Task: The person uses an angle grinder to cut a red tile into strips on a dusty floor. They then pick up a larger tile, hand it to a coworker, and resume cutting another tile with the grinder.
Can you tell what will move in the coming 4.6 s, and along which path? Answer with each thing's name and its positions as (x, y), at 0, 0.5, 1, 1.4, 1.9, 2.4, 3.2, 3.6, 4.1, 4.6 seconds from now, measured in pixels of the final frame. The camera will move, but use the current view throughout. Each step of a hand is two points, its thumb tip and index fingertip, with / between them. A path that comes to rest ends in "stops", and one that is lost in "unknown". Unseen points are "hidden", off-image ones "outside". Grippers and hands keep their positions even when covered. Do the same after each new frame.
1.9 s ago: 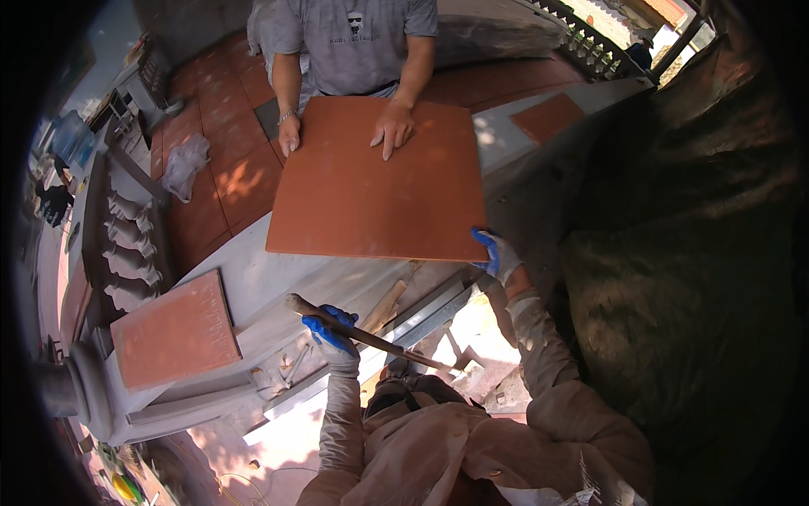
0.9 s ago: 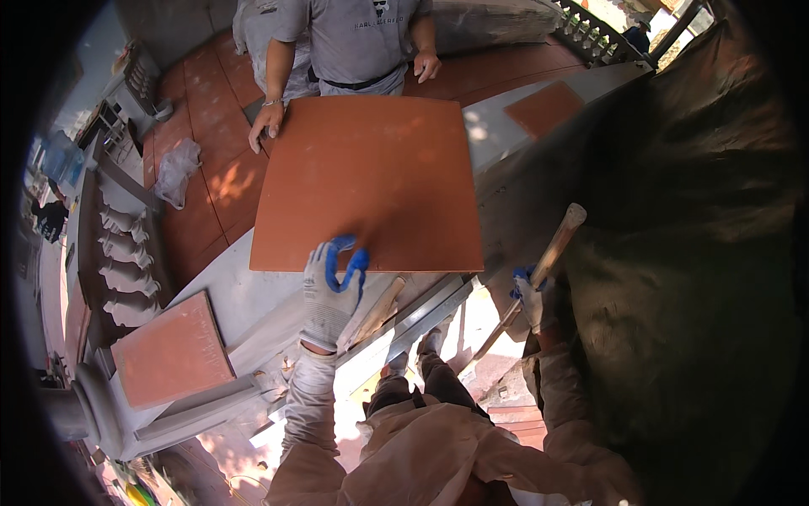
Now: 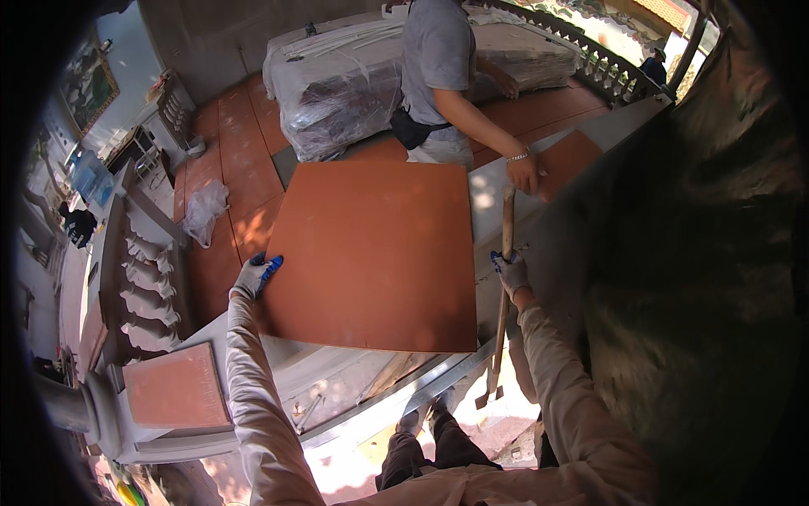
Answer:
large square red tile: (373, 256) (375, 254) (378, 255) (362, 281) (362, 429) outside outside outside (504, 495) (516, 485)
wooden-handled shovel: (504, 293) (498, 292) (497, 279) (497, 279) (497, 279) (497, 279) (497, 279) (497, 279) (497, 279) hidden
left hand: (280, 258)/(277, 259) (280, 257)/(279, 256) (282, 252)/(283, 254) (260, 291)/(260, 294) (263, 451)/(269, 437) (313, 491)/(320, 480) (476, 495)/(471, 494) (518, 480)/(514, 478) (521, 457)/(517, 456) (522, 450)/(518, 451)
right hand: (493, 254)/(496, 257) (496, 254)/(504, 255) (450, 275)/(449, 274) (450, 319)/(450, 312) (453, 471)/(463, 455) outside outside outside outside outside

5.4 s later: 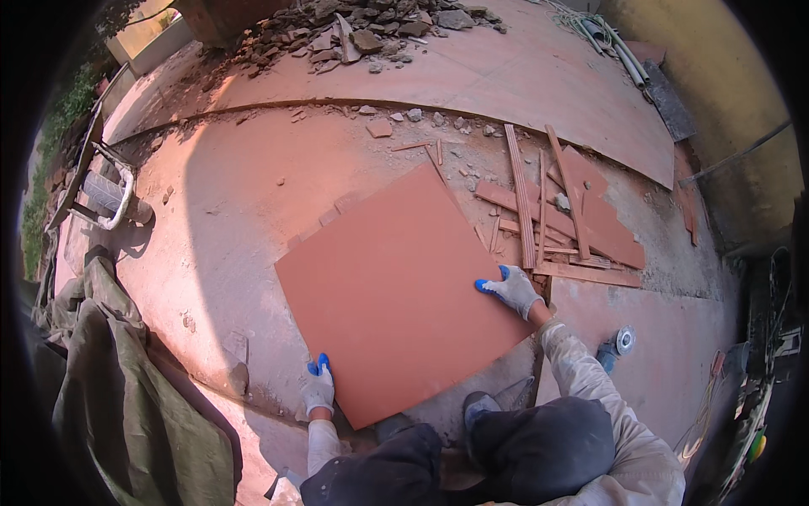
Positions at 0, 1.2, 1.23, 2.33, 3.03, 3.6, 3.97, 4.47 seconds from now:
left hand: (319, 357)/(316, 365) (471, 283)/(472, 259) (467, 282)/(468, 258) (299, 331)/(304, 342) (317, 329)/(313, 331) (319, 335)/(314, 324) (319, 332)/(309, 323) (417, 383)/(397, 345)
right hand: (478, 284)/(487, 278) (465, 295)/(483, 279) (465, 295)/(484, 278) (454, 273)/(455, 264) (472, 272)/(490, 262) (477, 264)/(490, 257) (474, 265)/(491, 249) (498, 323)/(517, 298)

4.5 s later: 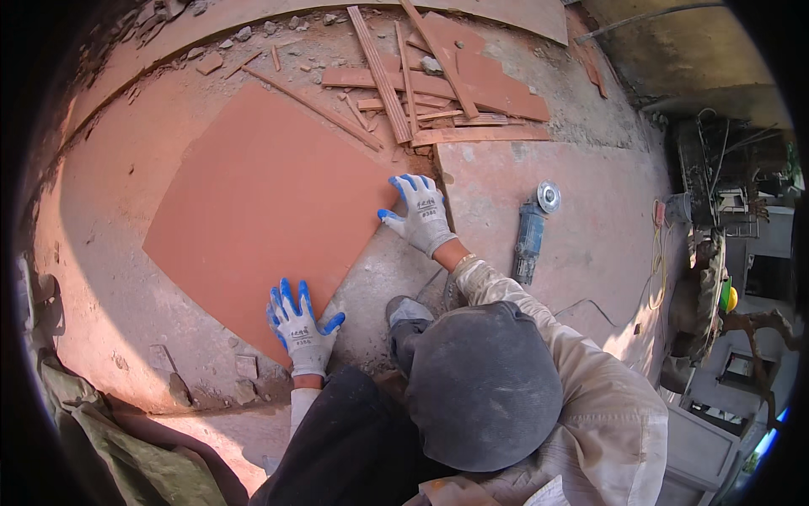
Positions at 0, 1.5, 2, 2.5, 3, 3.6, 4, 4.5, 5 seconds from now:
blue angle grinder: (532, 233) (264, 219) (152, 223) (245, 180) (219, 218) (248, 228) (262, 217) (261, 212) (255, 232)
left hand: (331, 312)/(291, 281) (310, 320)/(250, 280) (233, 288)/(186, 243) (305, 288)/(286, 241) (283, 303)/(260, 261) (290, 301)/(269, 247) (310, 304)/(287, 254) (318, 303)/(297, 263) (267, 292)/(254, 257)
right hand: (390, 214)/(403, 180) (292, 247)/(267, 224) (170, 223)/(180, 223) (252, 220)/(258, 196) (231, 238)/(239, 226) (265, 210)/(261, 218) (275, 217)/(274, 219) (271, 233)/(272, 221) (276, 274)/(277, 237)

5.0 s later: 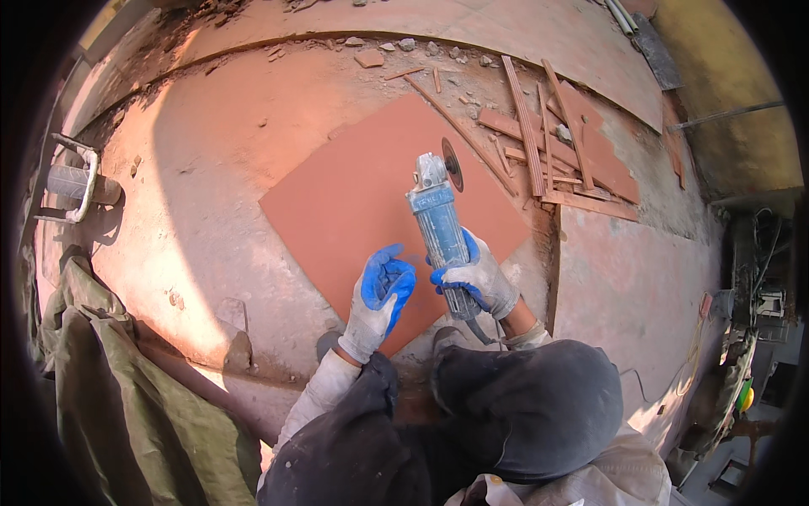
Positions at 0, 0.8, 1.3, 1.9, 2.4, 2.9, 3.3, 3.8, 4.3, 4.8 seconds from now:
blue angle grinder: (441, 231) (323, 186) (327, 183) (327, 178) (326, 178) (326, 179) (327, 180) stops
left hand: (420, 287)/(412, 252) (315, 187)/(330, 186) (321, 180)/(327, 179) (321, 175)/(328, 183) (321, 173)/(329, 183) (321, 175)/(329, 185) (321, 175)/(330, 187) (325, 178)/(330, 191) stops
right hand: (437, 273)/(436, 242) (342, 240)/(357, 215) (342, 226)/(357, 203) (340, 222)/(356, 202) (341, 222)/(355, 202) (339, 223)/(354, 204) (339, 225)/(355, 204) (340, 227)/(355, 205) stops

